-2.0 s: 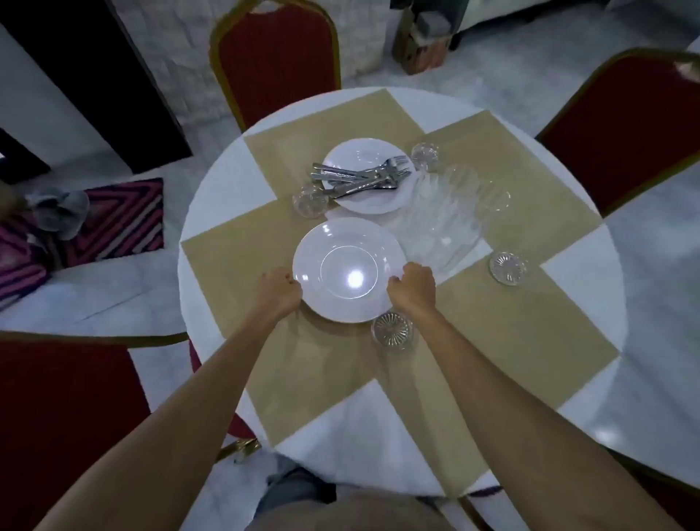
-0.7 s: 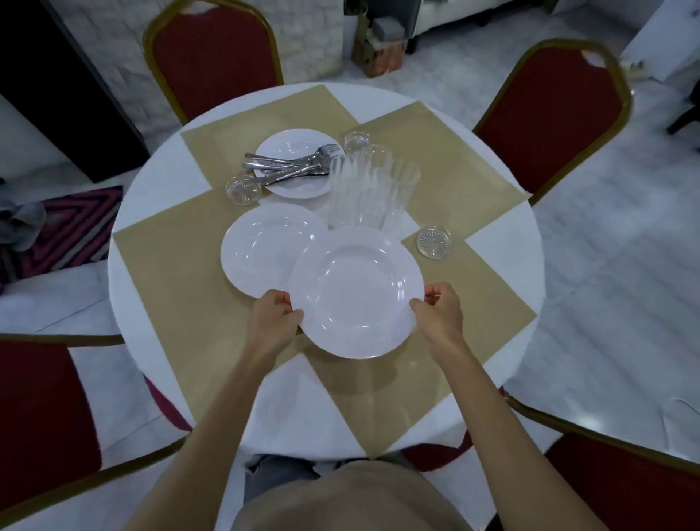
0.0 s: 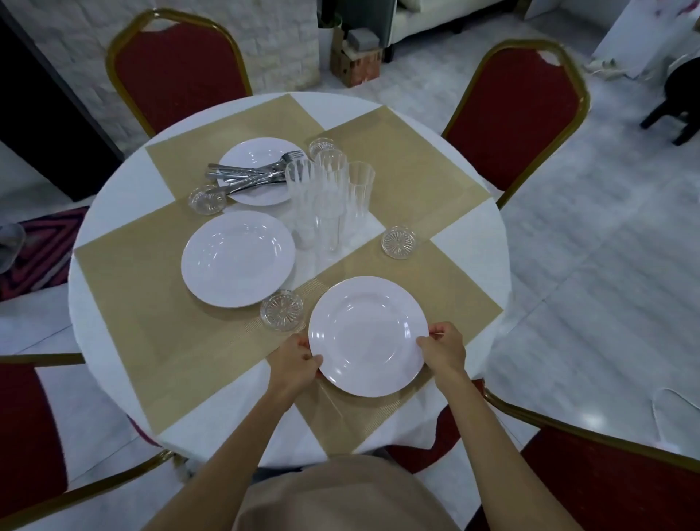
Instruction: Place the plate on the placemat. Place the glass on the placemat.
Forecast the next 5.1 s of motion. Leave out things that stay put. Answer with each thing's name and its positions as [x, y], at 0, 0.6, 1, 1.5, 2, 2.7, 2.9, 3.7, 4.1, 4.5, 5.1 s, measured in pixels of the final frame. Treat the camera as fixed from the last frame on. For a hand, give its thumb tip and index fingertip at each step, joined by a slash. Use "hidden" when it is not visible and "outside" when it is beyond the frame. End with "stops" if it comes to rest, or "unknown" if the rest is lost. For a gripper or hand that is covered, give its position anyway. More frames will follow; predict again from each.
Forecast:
tall clear glass: [331, 217] [331, 217] [331, 217] [331, 217] [331, 217] [331, 217] [331, 217] [335, 218] [335, 224] [327, 229] [384, 226]
left hand: [322, 360]/[316, 346] [319, 362]/[320, 346] [320, 366]/[323, 345] [320, 365]/[330, 350] [306, 331]/[298, 336] [246, 260]/[250, 250] [260, 234]/[266, 227] [287, 215]/[293, 209] [291, 227]/[297, 222] [298, 244]/[291, 224] [374, 235]/[369, 206]
right hand: [424, 342]/[427, 330] [423, 344]/[424, 327] [423, 345]/[419, 327] [426, 346]/[418, 345] [423, 292]/[410, 293] [313, 226]/[308, 217] [316, 205]/[312, 194] [307, 211]/[334, 183] [313, 220]/[334, 191] [304, 228]/[324, 188] [373, 218]/[404, 187]

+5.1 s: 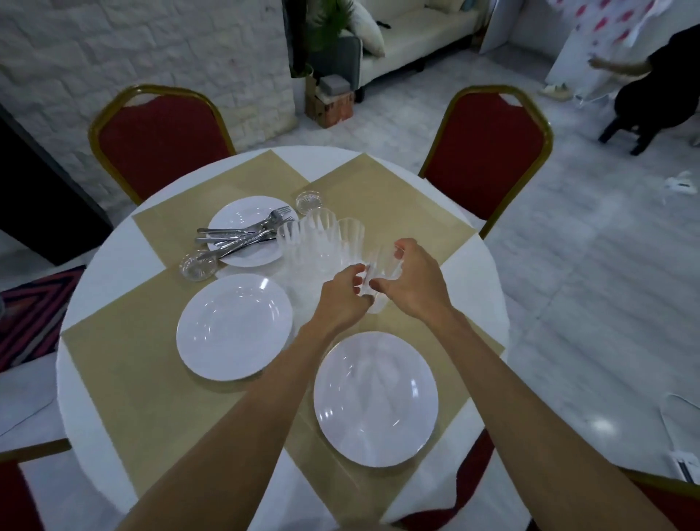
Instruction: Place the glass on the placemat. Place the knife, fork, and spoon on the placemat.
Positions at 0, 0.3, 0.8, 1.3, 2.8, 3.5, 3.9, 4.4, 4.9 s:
tall clear glass: [380, 279] [405, 266] [402, 265] [399, 272] [405, 273] stops
left hand: [372, 296]/[364, 265] [389, 285]/[391, 258] [385, 276]/[390, 258] [380, 285]/[387, 265] [222, 254]/[232, 241] [217, 248]/[223, 248] [216, 241]/[228, 242] [230, 244]/[239, 245] [231, 245]/[239, 239]
right hand: [370, 280]/[396, 245] [399, 262]/[422, 231] [398, 261]/[418, 231] [395, 273]/[413, 243] [257, 243]/[254, 237] [249, 233]/[251, 240] [251, 236]/[253, 239] [257, 247]/[256, 246] [256, 247]/[255, 246]

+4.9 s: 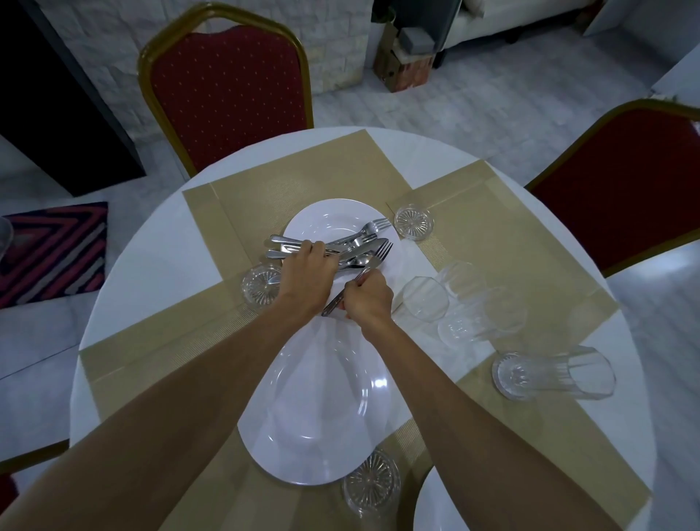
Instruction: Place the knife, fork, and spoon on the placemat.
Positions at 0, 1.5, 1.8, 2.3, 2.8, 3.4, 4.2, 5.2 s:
metal fork: [359, 278] [360, 271] [358, 268] [356, 268] [361, 269] [361, 271] [356, 337] outside
metal spoon: hidden [332, 246] [344, 265] [342, 263] [350, 267] [351, 268] [337, 333] outside
metal table knife: hidden hidden hidden hidden hidden [318, 260] [331, 323] outside
left hand: [316, 274]/[326, 266] [318, 269]/[323, 262] [329, 265]/[336, 265] [318, 262]/[326, 260] [312, 264]/[315, 252] [312, 273]/[312, 253] [329, 331]/[348, 339] outside
right hand: [350, 286]/[349, 283] [358, 278]/[356, 276] [348, 272]/[343, 270] [342, 268]/[341, 280] [349, 268]/[345, 280] [353, 272]/[352, 285] [346, 338]/[344, 357] outside

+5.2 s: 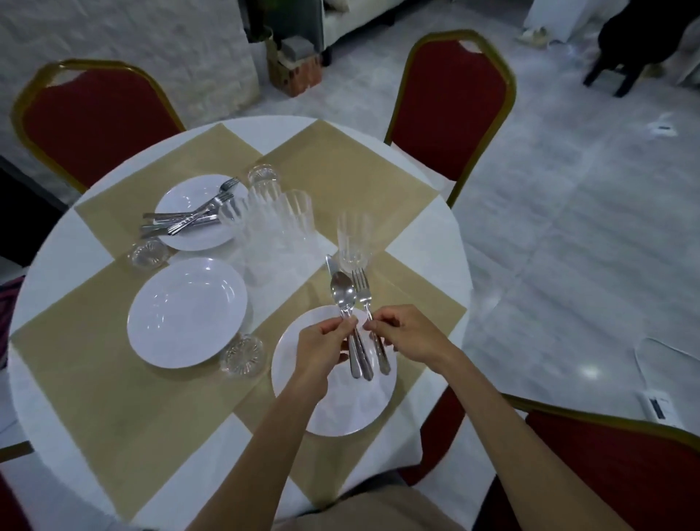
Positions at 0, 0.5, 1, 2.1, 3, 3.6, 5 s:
metal fork: [371, 320] [390, 310] [385, 312] [395, 308] [405, 297] [409, 301] [400, 299]
metal spoon: [351, 321] [346, 317] [354, 319] [363, 325] [395, 321] [396, 317] [414, 285]
metal table knife: [345, 317] [339, 312] [346, 314] [355, 318] [390, 318] [390, 314] [379, 308]
left hand: [355, 318]/[358, 323] [350, 312]/[348, 316] [356, 312]/[353, 316] [365, 317]/[365, 323] [399, 315]/[396, 321] [399, 312]/[399, 317] [382, 305]/[384, 310]
right hand: [367, 323]/[367, 332] [390, 316]/[392, 319] [387, 317]/[394, 321] [399, 309]/[398, 313] [411, 297]/[410, 300] [407, 298]/[408, 301] [422, 286]/[419, 289]

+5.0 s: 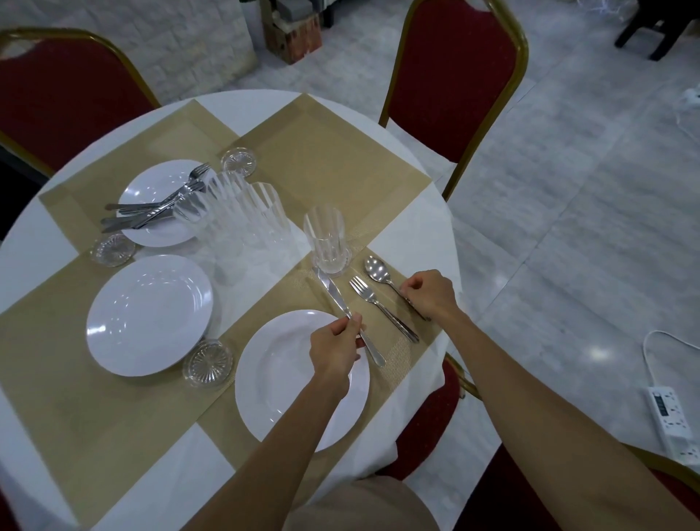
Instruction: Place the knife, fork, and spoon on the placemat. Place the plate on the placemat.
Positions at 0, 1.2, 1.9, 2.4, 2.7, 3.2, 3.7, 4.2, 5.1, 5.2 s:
left hand: [353, 315]/[356, 319] [351, 328]/[350, 337] [343, 345]/[344, 351] [340, 364]/[340, 360] [337, 366]/[336, 361] [331, 367]/[331, 362] [316, 365]/[317, 357] [200, 365]/[200, 356] [61, 384]/[65, 379] [56, 379]/[64, 378]
right hand: [403, 289]/[401, 292] [381, 344]/[380, 347] [380, 335]/[382, 338] [380, 336]/[378, 337] [380, 337]/[377, 338] [381, 337]/[377, 336] [362, 315]/[354, 316] [241, 317]/[229, 311] [172, 332]/[194, 316] [177, 332]/[200, 319]

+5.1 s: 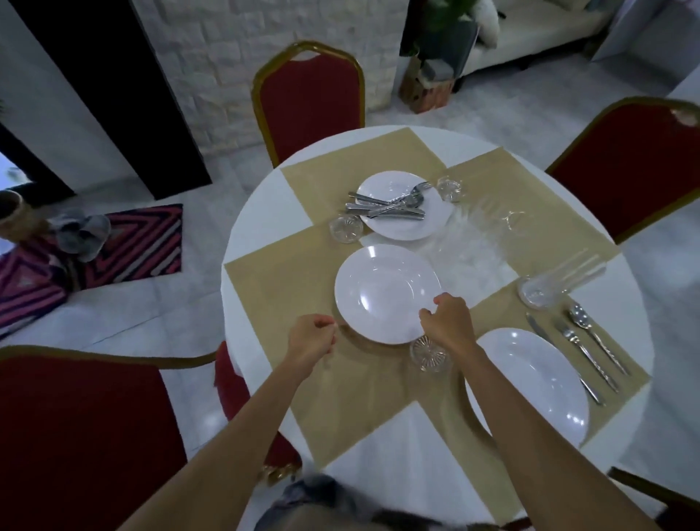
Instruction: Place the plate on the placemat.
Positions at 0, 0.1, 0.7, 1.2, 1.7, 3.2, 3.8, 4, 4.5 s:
white plate: [388, 293] [388, 293] [387, 293] [389, 290] [386, 292] [689, 509] outside outside outside
left hand: [329, 328]/[337, 324] [328, 322]/[340, 323] [339, 308]/[348, 309] [338, 308]/[344, 315] [334, 309]/[343, 297] outside/[629, 500] outside outside outside
right hand: [426, 312]/[435, 305] [429, 314]/[440, 309] [437, 305]/[440, 306] [433, 310]/[441, 310] [437, 314]/[445, 316] outside outside outside outside

